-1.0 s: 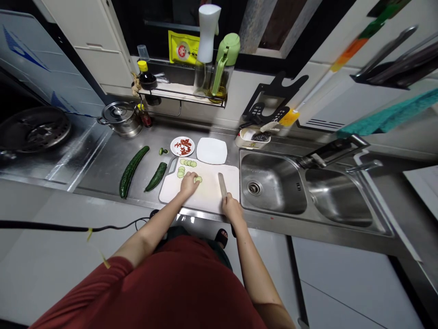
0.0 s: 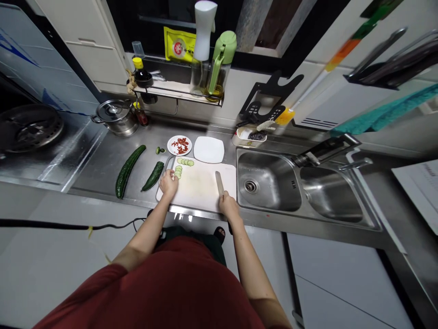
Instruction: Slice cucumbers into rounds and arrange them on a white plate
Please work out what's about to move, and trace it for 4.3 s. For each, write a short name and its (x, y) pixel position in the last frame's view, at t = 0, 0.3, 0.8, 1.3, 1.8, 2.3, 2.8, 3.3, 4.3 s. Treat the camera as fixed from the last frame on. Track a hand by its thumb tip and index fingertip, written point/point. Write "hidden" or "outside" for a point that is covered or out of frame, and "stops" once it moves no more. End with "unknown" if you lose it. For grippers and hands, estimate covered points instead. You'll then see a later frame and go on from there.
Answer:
kitchen knife with black handle: (220, 187) (219, 186) (220, 187) (220, 186) (219, 186) (213, 188) (204, 191) (204, 191) (202, 187)
cucumber round: (191, 163) (191, 163) (192, 163) (191, 167) (194, 175) stops
left hand: (174, 177)/(174, 173) (183, 173)/(183, 168) (190, 164)/(193, 160) (189, 167)/(189, 163) (191, 177)/(191, 173) stops
right hand: (222, 196)/(222, 197) (222, 196)/(222, 196) (222, 196)/(222, 196) (222, 196)/(222, 196) (222, 196)/(222, 196) (217, 196)/(218, 196) (209, 201)/(210, 200) (210, 201)/(210, 199) (209, 196)/(206, 193)

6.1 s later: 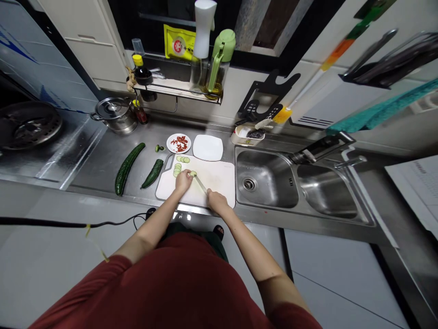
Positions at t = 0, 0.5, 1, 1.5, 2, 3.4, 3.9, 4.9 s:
kitchen knife with black handle: (203, 186) (202, 185) (203, 187) (202, 185) (202, 185) (214, 185) stops
cucumber round: (193, 173) (193, 173) (193, 173) (193, 173) (193, 174) (194, 173) (192, 175) (172, 176)
left hand: (191, 176)/(191, 173) (191, 176)/(191, 173) (191, 176)/(191, 173) (191, 176)/(191, 173) (191, 176)/(191, 173) (192, 176)/(192, 171) (192, 175)/(191, 175) (174, 177)/(173, 174)
right hand: (212, 197)/(209, 195) (209, 194)/(206, 192) (212, 197)/(208, 194) (210, 195)/(206, 192) (209, 193)/(205, 191) (214, 195)/(216, 188) (216, 198)/(218, 186) (214, 196)/(218, 199)

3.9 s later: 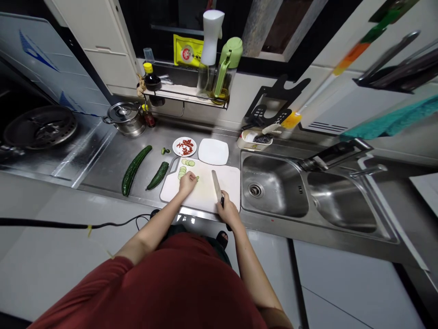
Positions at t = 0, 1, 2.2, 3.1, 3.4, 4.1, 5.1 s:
kitchen knife with black handle: (218, 189) (217, 189) (217, 189) (216, 188) (216, 188) (215, 190) (209, 195)
cucumber round: (196, 178) (177, 179) hidden hidden hidden hidden hidden
cucumber round: (192, 164) (192, 164) (192, 162) (199, 178) stops
left hand: (197, 178)/(195, 178) (178, 180)/(178, 177) (192, 164)/(191, 161) (198, 176)/(199, 173) (198, 184)/(197, 180) (197, 180)/(195, 178) (196, 174)/(194, 174)
right hand: (220, 203)/(222, 191) (218, 201)/(222, 204) (219, 201)/(222, 203) (219, 201)/(222, 203) (219, 200)/(222, 203) (218, 203)/(221, 204) (214, 209)/(217, 210)

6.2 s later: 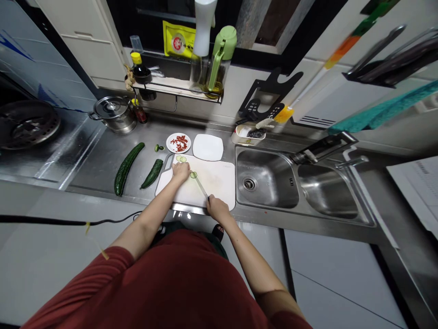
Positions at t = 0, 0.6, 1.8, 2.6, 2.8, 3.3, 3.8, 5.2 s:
kitchen knife with black handle: (203, 189) (205, 193) (206, 193) (203, 189) (203, 189) (203, 189) (204, 191) (216, 188)
right hand: (208, 202)/(210, 201) (211, 207)/(213, 207) (212, 208)/(214, 209) (208, 201)/(210, 201) (208, 202)/(210, 201) (209, 201)/(210, 201) (209, 204)/(212, 205) (218, 200)/(221, 203)

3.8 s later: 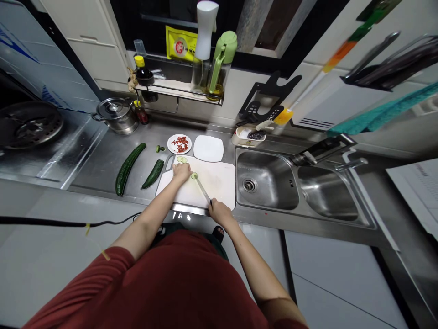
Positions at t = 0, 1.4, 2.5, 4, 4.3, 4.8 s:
kitchen knife with black handle: (205, 192) (217, 189) (214, 187) stops
cucumber round: (194, 175) (194, 176) (172, 179) hidden hidden hidden
cucumber round: (183, 160) (183, 160) (183, 160) (186, 160) (192, 165) (195, 173)
left hand: (192, 172)/(189, 171) (194, 176)/(193, 174) (174, 180)/(173, 178) (181, 161)/(183, 160) (188, 166)/(188, 163) (191, 172)/(193, 170)
right hand: (209, 205)/(212, 206) (218, 200)/(221, 204) (216, 198)/(219, 201) stops

